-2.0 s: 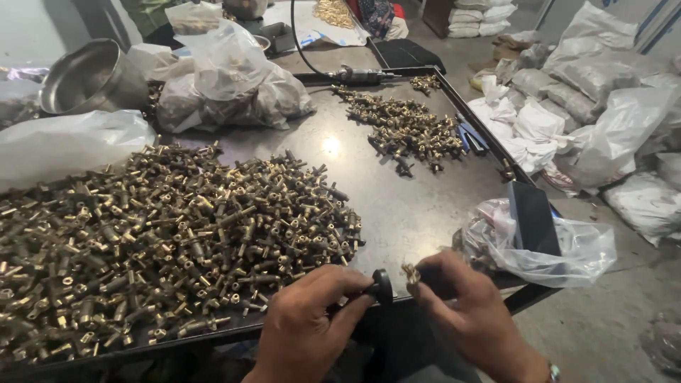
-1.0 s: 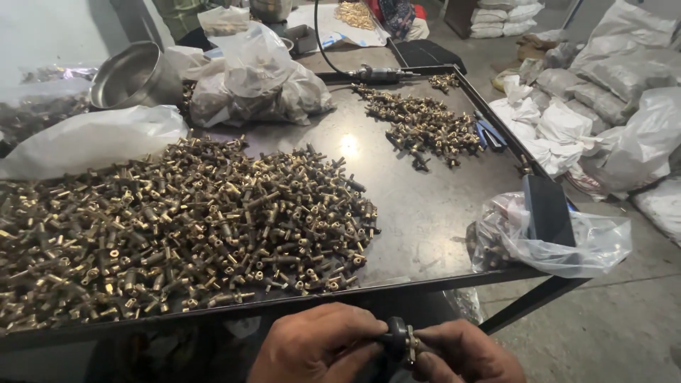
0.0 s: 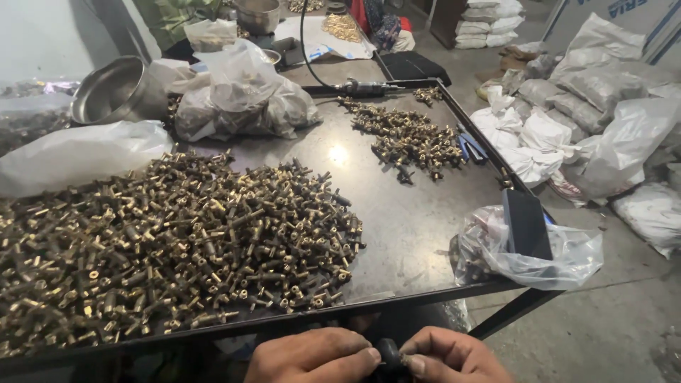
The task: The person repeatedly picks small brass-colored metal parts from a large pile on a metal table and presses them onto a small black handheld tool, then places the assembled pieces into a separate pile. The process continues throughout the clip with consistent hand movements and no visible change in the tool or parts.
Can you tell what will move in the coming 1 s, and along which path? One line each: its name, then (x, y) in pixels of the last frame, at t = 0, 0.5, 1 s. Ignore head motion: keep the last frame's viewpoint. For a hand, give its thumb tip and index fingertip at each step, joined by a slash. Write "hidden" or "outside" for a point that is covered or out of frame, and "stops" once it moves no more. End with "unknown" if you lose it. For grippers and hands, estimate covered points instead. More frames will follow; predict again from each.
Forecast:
black knob tool: (387, 356) (377, 344) (353, 274)
brass valve part: (406, 361) (398, 349) (366, 269)
left hand: (362, 371)/(372, 356) (356, 360)/(358, 341) (341, 279)/(345, 271)
right hand: (415, 360)/(406, 357) (396, 350)/(392, 342) (379, 281)/(371, 265)

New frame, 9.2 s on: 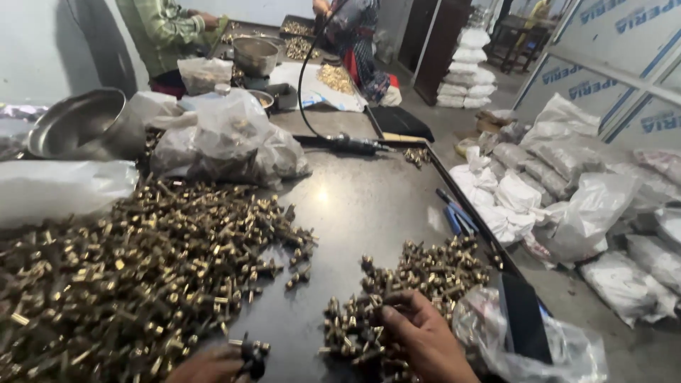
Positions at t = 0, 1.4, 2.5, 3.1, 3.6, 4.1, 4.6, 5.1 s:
brass valve part: (387, 305) outside outside outside outside outside outside outside
right hand: (383, 312)/(384, 302) outside outside outside outside outside outside outside

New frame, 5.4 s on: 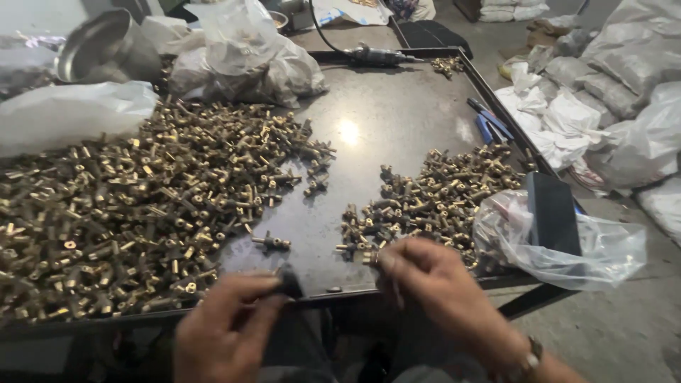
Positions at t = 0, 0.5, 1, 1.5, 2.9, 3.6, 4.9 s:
black knob tool: (288, 283) (305, 292) (300, 267) (319, 257) (279, 273) (322, 271) (359, 285)
brass valve part: hidden (346, 210) (331, 197) (342, 255) hidden hidden hidden
brass valve part: hidden hidden hidden hidden hidden (354, 242) (374, 278)
left hand: (293, 310)/(288, 290) (291, 307)/(287, 291) (290, 285)/(284, 269) (308, 271)/(308, 256) (267, 287)/(265, 274) (307, 287)/(306, 270) (333, 303)/(336, 285)
right hand: (377, 269)/(366, 264) (355, 211)/(338, 210) (333, 209)/(328, 205) (359, 266)/(346, 262) (315, 245)/(307, 204) (365, 254)/(367, 245) (375, 275)/(372, 300)

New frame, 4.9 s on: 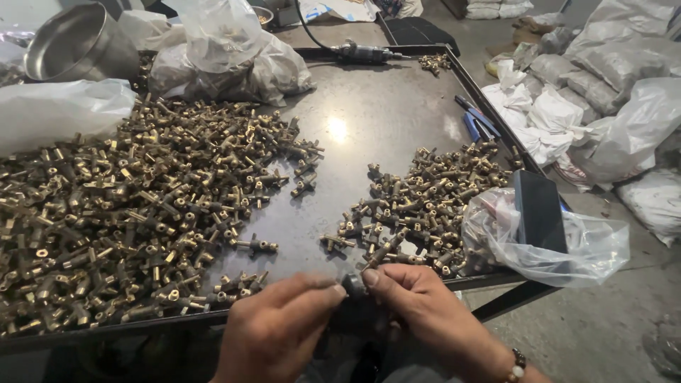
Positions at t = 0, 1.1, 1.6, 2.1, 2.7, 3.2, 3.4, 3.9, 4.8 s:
black knob tool: (353, 287) (309, 271) (321, 266) (326, 292) (330, 284) (296, 276) (300, 279) (310, 269) (316, 269)
brass valve part: hidden (341, 251) (349, 261) (343, 288) (357, 275) hidden hidden hidden hidden
brass valve part: hidden hidden hidden hidden hidden (344, 226) (343, 239) (350, 265) (352, 266)
left hand: (327, 305)/(331, 287) (299, 287)/(295, 268) (311, 280)/(307, 264) (307, 291)/(315, 281) (314, 305)/(315, 290) (284, 292)/(280, 275) (287, 292)/(283, 275) (298, 281)/(295, 268) (306, 286)/(307, 270)
right hand: (370, 277)/(367, 301) (343, 237)/(342, 239) (370, 249)/(365, 265) (358, 290)/(352, 284) (365, 268)/(362, 288) (347, 241)/(352, 220) (343, 247)/(348, 232) (364, 243)/(357, 243) (363, 277)/(362, 265)

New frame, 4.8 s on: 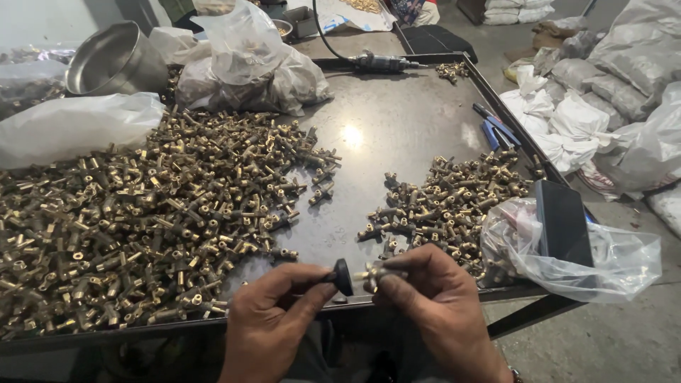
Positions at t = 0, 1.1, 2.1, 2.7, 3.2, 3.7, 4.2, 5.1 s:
black knob tool: (342, 278) (353, 297) (331, 291) (346, 280) (368, 293) (363, 311) (331, 285) (352, 277)
brass valve part: (377, 276) (371, 296) hidden hidden hidden hidden hidden hidden
brass valve part: hidden hidden (370, 234) (388, 261) (390, 287) (386, 310) (383, 232) hidden
left hand: (332, 294)/(333, 279) (335, 301)/(344, 290) (317, 304)/(313, 287) (331, 295)/(327, 279) (348, 303)/(347, 288) (346, 318)/(350, 307) (322, 301)/(318, 286) (340, 290)/(336, 277)
right hand: (388, 286)/(387, 274) (381, 312)/(383, 297) (376, 233)/(374, 229) (398, 261)/(397, 255) (399, 296)/(395, 282) (392, 328)/(391, 310) (407, 243)/(398, 233) (404, 261)/(395, 251)

